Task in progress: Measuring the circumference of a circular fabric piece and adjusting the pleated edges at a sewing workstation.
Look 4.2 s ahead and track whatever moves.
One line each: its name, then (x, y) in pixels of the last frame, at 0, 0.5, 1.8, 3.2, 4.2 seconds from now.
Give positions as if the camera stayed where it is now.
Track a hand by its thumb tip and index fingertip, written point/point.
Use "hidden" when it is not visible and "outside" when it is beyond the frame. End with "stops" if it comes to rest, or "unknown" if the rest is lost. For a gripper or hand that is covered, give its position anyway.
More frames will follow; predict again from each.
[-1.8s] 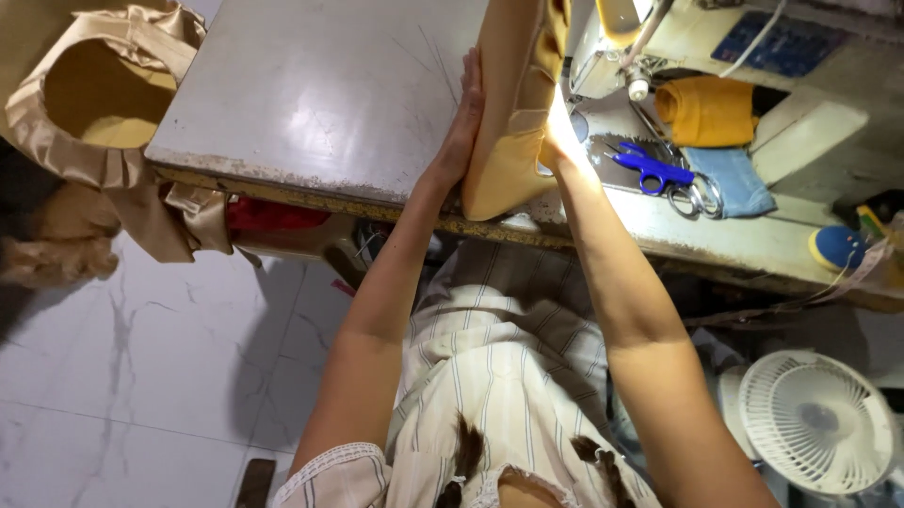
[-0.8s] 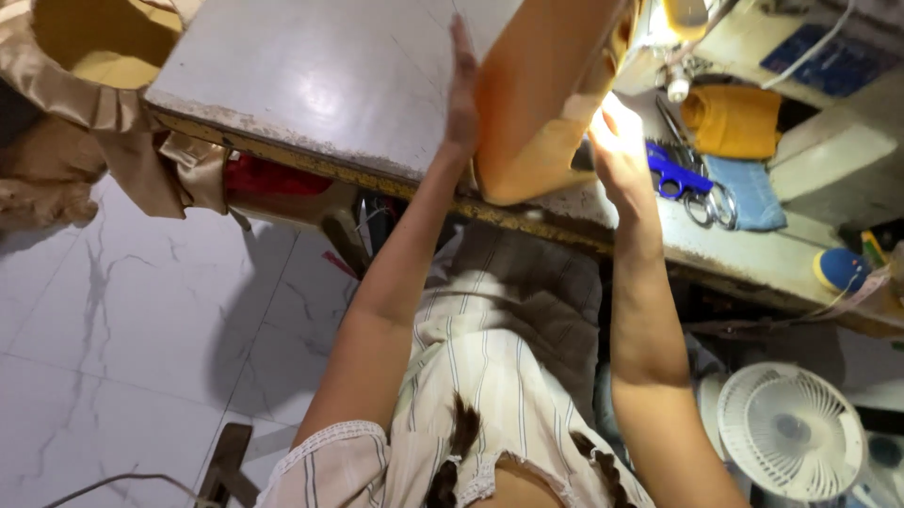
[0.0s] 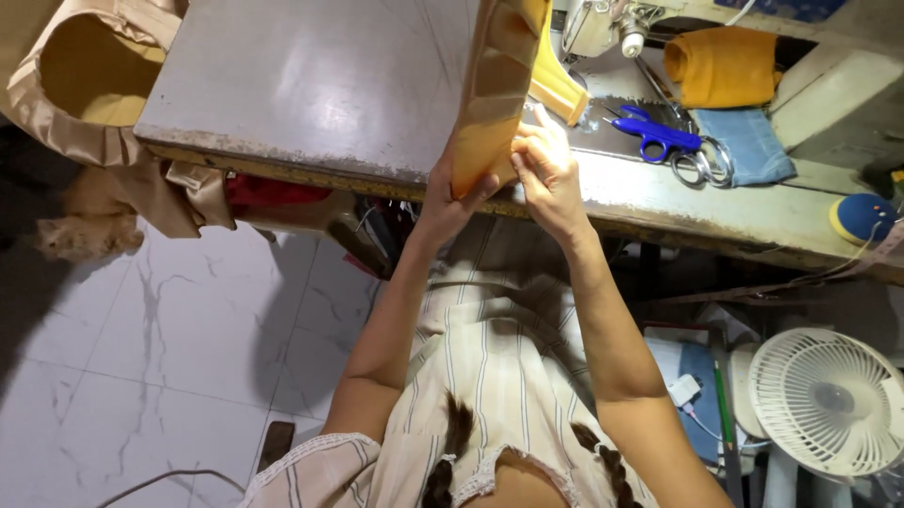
gold satin pleated fabric piece with yellow lining: (506, 87) (442, 97) (456, 218) (486, 240) (477, 251)
left hand: (497, 176)/(467, 111) (428, 182)/(433, 177) (467, 231)/(446, 210) (544, 258)/(532, 284) (510, 225)/(532, 280)
right hand: (511, 148)/(509, 158) (495, 192)/(481, 167) (552, 188)/(547, 181) (590, 244)/(587, 228) (590, 250)/(573, 229)

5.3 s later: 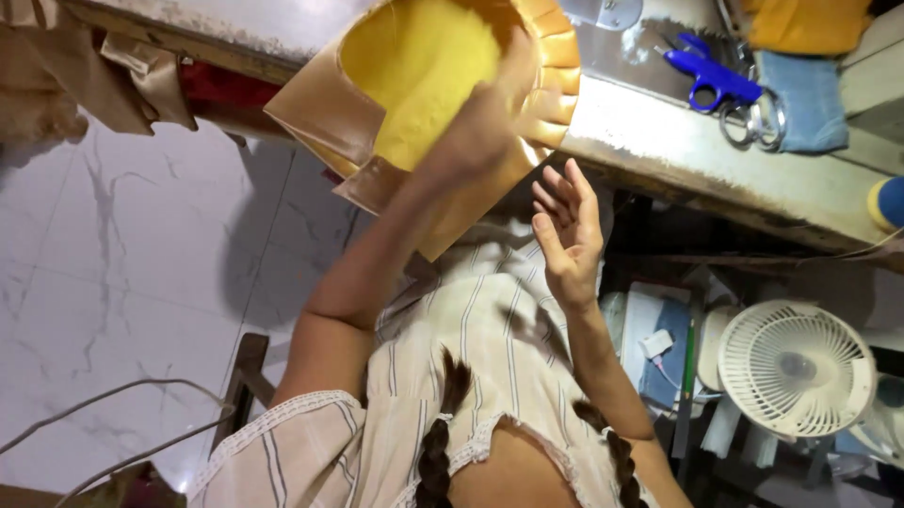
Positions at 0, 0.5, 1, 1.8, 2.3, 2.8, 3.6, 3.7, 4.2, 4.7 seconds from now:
gold satin pleated fabric piece with yellow lining: (421, 106) (440, 72) (458, 72) (544, 226) (554, 217) (566, 221) (528, 211) (533, 222) (525, 244) (511, 255)
left hand: (554, 93)/(533, 51) (566, 55)/outside (362, 110)/(416, 25) (414, 207)/(503, 200) (446, 239)/(517, 211) (470, 226)/(520, 222) (482, 287)/(519, 271) (494, 312)/(526, 279) (478, 250)/(514, 240) (483, 251)/(517, 237)
right hand: (538, 216)/(572, 167) (492, 235)/(515, 182) (447, 174)/(458, 107) (475, 221)/(484, 241) (478, 222)/(489, 239) (492, 229)/(501, 250) (524, 289)/(515, 187) (525, 301)/(516, 199) (539, 257)/(519, 219) (515, 252)/(511, 232)

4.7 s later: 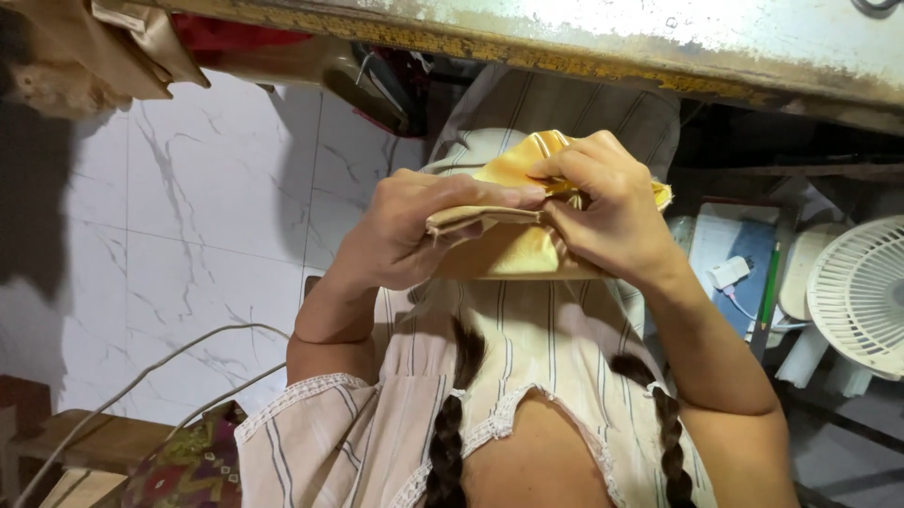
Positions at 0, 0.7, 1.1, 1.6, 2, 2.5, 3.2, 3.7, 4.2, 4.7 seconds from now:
gold satin pleated fabric piece with yellow lining: (530, 212) (509, 197) (524, 203) (543, 186) (530, 182) (530, 205) (536, 206) (541, 204) stops
left hand: (480, 224)/(525, 199) (474, 149)/(493, 160) (479, 132)/(510, 146) (534, 206)/(551, 167) (525, 209)/(539, 200) (536, 238)/(537, 224) (512, 209)/(511, 210) (509, 206)/(504, 205) (513, 206)/(509, 204) (523, 210)/(517, 206)
right hand: (543, 198)/(535, 177) (545, 192)/(548, 185) (550, 205)/(551, 181) (545, 191)/(556, 205) (571, 240)/(600, 209) (588, 291)/(619, 250) (595, 285)/(623, 245) (600, 283)/(621, 251) (602, 287)/(618, 280) (609, 281)/(616, 275)

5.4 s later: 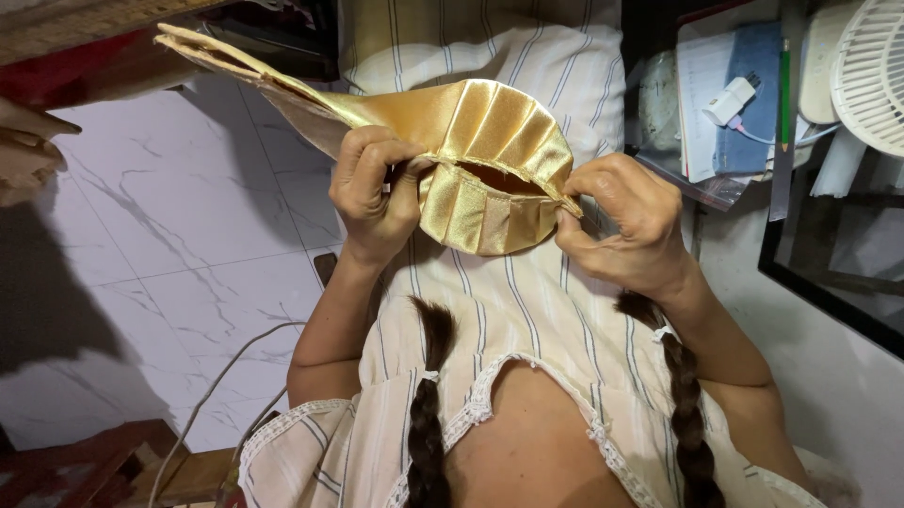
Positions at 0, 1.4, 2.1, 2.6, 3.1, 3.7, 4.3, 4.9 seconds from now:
gold satin pleated fabric piece with yellow lining: (449, 144) (451, 130) (226, 24) outside outside outside outside outside
left hand: (428, 150)/(419, 149) (434, 131)/(427, 133) (191, 140)/(144, 104) outside outside outside outside outside
right hand: (556, 204)/(567, 198) (531, 214)/(566, 208) (514, 146)/(548, 76) outside outside outside outside outside

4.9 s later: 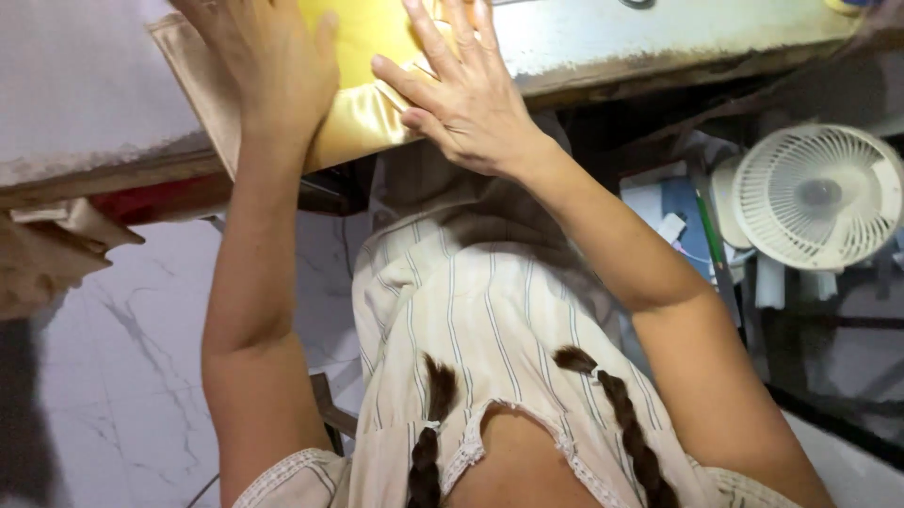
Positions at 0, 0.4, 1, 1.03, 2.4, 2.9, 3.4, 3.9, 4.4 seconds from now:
gold satin pleated fabric piece with yellow lining: (353, 71) (355, 82) (324, 12) stops
pale pink measuring tape: hidden hidden (708, 117) (711, 117) (603, 152) (473, 183) (373, 174) (289, 60) (269, 83)
right hand: (399, 113)/(372, 59) (398, 123)/(376, 62) (634, 174)/(634, 162) (645, 164)/(643, 157) (824, 116)/(797, 101) (560, 157)/(538, 169) (391, 179)/(366, 140) (311, 68)/(318, 81) (283, 95)/(278, 93)

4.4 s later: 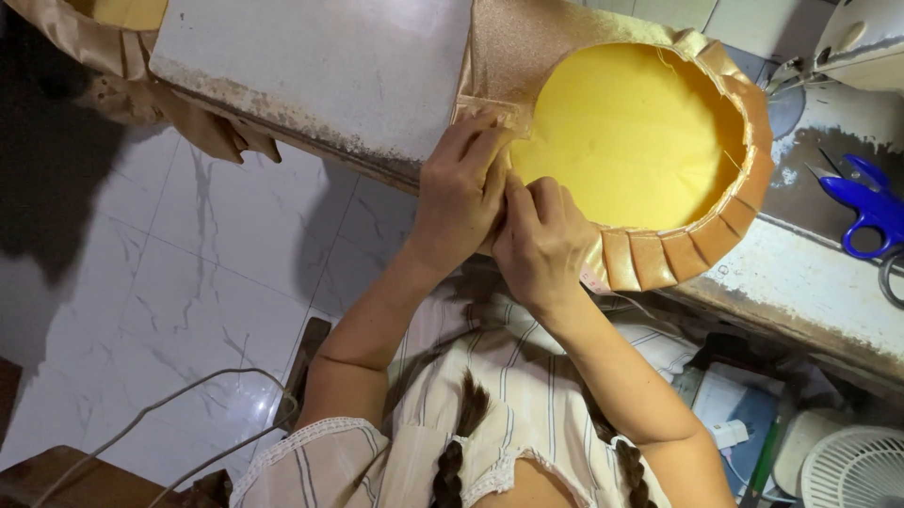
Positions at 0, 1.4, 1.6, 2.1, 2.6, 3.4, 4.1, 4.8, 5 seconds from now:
pale pink measuring tape: (508, 167) (513, 159) (515, 155) (516, 155) (517, 168) (520, 184) (528, 178) (541, 207) (544, 202)
left hand: (506, 149)/(508, 134) (507, 138)/(517, 128) (509, 138)/(519, 128) (511, 129)/(523, 121) (505, 144)/(517, 119) (480, 153)/(493, 164) (517, 165)/(518, 183) (515, 172)/(519, 182) (490, 174)/(515, 182)
right hand: (516, 188)/(512, 180) (528, 199)/(518, 181) (531, 204)/(518, 182) (534, 203)/(521, 185) (539, 220)/(525, 179) (553, 216)/(541, 202) (554, 210)/(544, 213) (550, 223)/(558, 212) (571, 221)/(581, 236)

